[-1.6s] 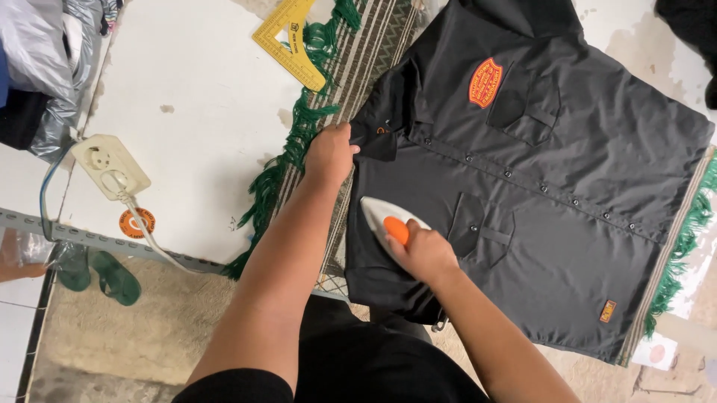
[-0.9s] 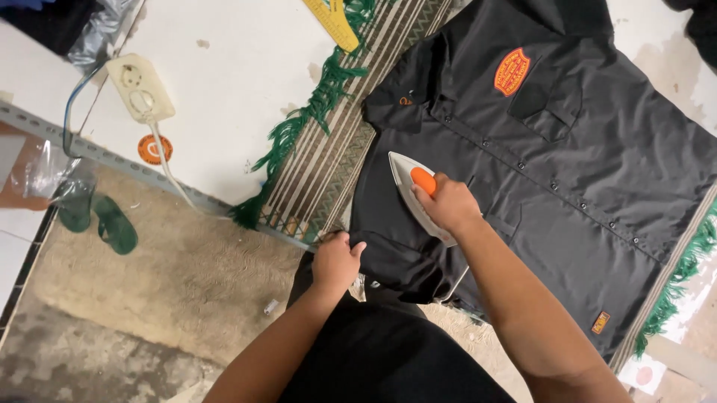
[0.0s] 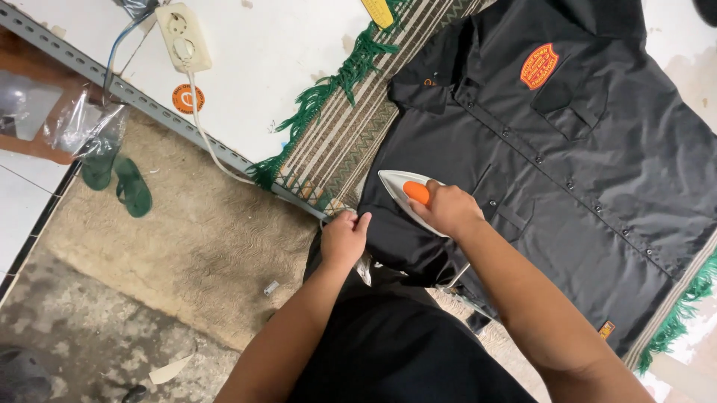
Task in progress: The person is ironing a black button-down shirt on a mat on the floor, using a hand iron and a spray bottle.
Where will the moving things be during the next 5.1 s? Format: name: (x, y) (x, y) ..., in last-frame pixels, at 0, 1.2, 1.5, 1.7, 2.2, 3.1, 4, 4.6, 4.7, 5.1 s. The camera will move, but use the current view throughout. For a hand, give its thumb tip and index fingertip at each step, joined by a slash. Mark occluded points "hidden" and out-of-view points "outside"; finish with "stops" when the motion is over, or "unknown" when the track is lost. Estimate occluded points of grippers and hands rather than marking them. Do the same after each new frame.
white and orange iron: (417, 200) (419, 189) (422, 185) (428, 174) (422, 178) (415, 197) (416, 187) (448, 189) stops
black button-down shirt: (552, 171) (555, 172) (557, 175) (556, 173) (556, 171) (557, 171) (558, 170) (562, 166) (561, 168) (568, 162)
left hand: (370, 217)/(358, 222) (359, 215)/(359, 220) (358, 215)/(358, 221) (360, 214)/(359, 220) (365, 209)/(359, 211) (364, 209)/(360, 213) (363, 210)/(360, 214) (396, 111)/(386, 109) (412, 105)/(389, 95) (418, 107)/(399, 80)
right hand: (412, 205)/(431, 198) (409, 206)/(423, 191) (410, 201)/(425, 187) (416, 169)/(440, 167) (411, 175)/(433, 171) (402, 214)/(419, 200) (402, 198)/(420, 189) (443, 192)/(461, 194) stops

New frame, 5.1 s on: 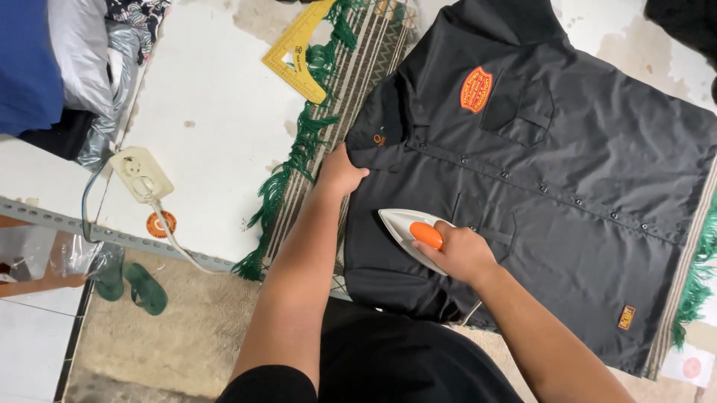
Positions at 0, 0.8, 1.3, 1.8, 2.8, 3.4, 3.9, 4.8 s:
white and orange iron: (421, 237) (416, 227) (412, 221) (415, 217) (397, 181) (392, 187) (392, 195) (479, 243)
left hand: (367, 169)/(343, 146) (357, 161)/(341, 141) (365, 173)/(342, 146) (355, 170)/(343, 158) (353, 204)/(350, 187) (343, 241)/(340, 221) (349, 251)/(344, 228) (364, 253)/(355, 223)
right hand: (416, 246)/(436, 239) (405, 241)/(426, 231) (403, 233)/(423, 224) (406, 228)/(426, 219) (395, 189)/(412, 177) (391, 188)/(410, 177) (390, 195)/(410, 184) (474, 246)/(480, 235)

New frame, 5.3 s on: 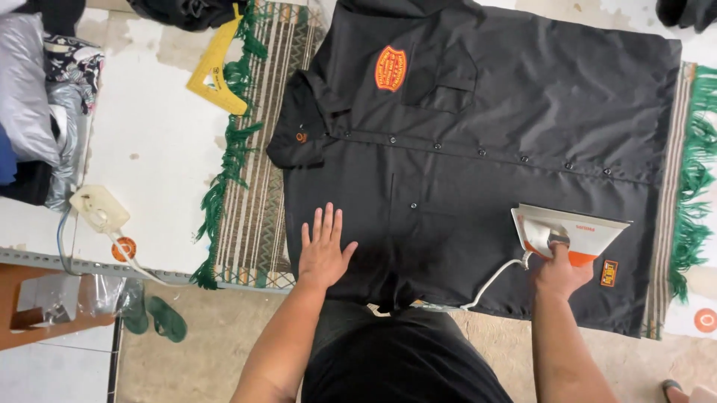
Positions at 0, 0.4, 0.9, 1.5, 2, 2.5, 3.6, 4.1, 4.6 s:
white spray bottle with blue nozzle: hidden outside outside outside outside (474, 299) (435, 306) (457, 323) (507, 296)
black button-down shirt: (482, 154) (482, 154) (482, 154) (482, 154) (482, 154) (482, 154) (460, 139) (458, 140) (476, 142)
left hand: (356, 242)/(338, 210) (361, 251)/(343, 221) (353, 298)/(336, 268) (353, 279)/(337, 256) (398, 261)/(389, 240) (373, 277)/(362, 247) (346, 322)/(340, 315) (333, 347)/(339, 345) (356, 293)/(336, 266)
right hand: (555, 242)/(568, 238) (534, 258)/(563, 250) unknown

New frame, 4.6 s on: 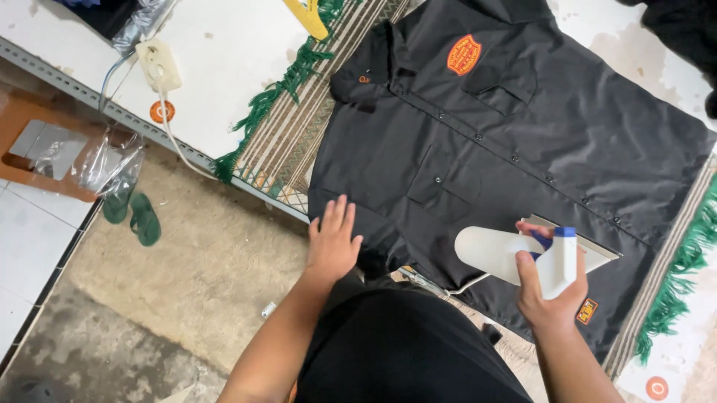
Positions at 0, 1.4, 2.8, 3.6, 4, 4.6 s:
white and orange iron: (583, 249) (583, 249) (531, 214) (378, 204) (386, 202) (376, 186)
white spray bottle with blue nozzle: (515, 255) (371, 131) (299, 82) stops
black button-down shirt: (514, 159) (514, 159) (498, 147) (486, 141) (478, 135) (479, 135)
left hand: (356, 240)/(347, 209) (366, 180)/(341, 136) (315, 208)/(305, 220) (324, 229)/(317, 245) (321, 217)/(309, 214) (324, 231)/(332, 206)
right hand: (518, 250)/(540, 232) (364, 127)/(380, 90) (528, 226)/(533, 228) (376, 207)/(397, 200) (386, 206)/(407, 202) (368, 205)/(386, 193)

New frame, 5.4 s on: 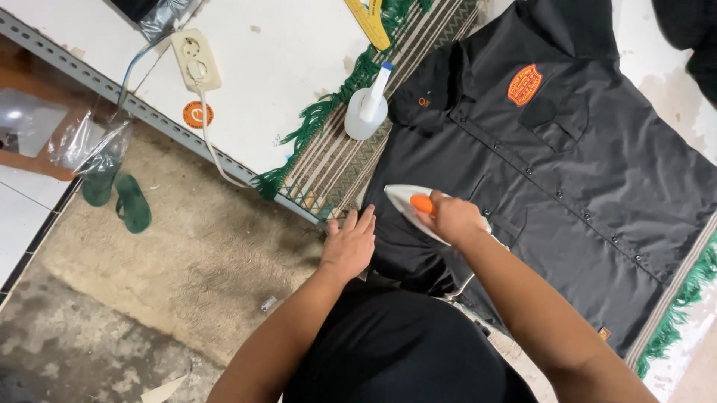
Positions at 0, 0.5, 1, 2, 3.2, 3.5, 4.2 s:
white and orange iron: (426, 210) (428, 207) (415, 180) (428, 182) (415, 190) (420, 203) (574, 169)
black button-down shirt: (543, 181) (543, 181) (547, 179) (548, 180) (545, 182) (548, 182) (560, 182)
left hand: (372, 237)/(372, 217) (369, 220)/(367, 209) (372, 194)/(364, 188) (369, 224)/(359, 227) (360, 222)/(357, 226) (360, 223)/(356, 227) (373, 265)/(374, 268)
right hand: (422, 212)/(440, 206) (417, 218)/(434, 211) (412, 192)/(433, 192) (408, 205)/(427, 196) (406, 194)/(428, 192) (406, 199)/(429, 203) (526, 173)/(548, 169)

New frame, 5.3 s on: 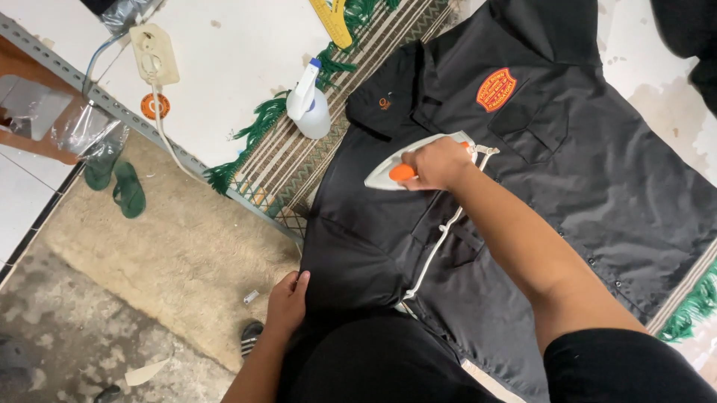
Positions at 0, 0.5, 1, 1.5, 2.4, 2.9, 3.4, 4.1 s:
white and orange iron: (417, 165) (409, 168) (364, 219) (360, 215) (445, 247) (371, 216) (408, 201) (400, 205)
black button-down shirt: (510, 185) (512, 189) (516, 194) (517, 196) stops
left hand: (305, 274)/(296, 295) (303, 273)/(309, 287) (306, 277)/(307, 288) (305, 267)/(299, 272) (367, 233)/(364, 195) (350, 259)/(320, 201) (339, 271)/(322, 201) (334, 237)/(332, 208)
right hand: (401, 182)/(417, 163) (395, 187)/(407, 171) (354, 217)/(374, 211) (348, 207)/(370, 212) (444, 236)/(456, 246) (364, 214)/(385, 216) (406, 182)/(424, 192) (405, 183)/(416, 202)

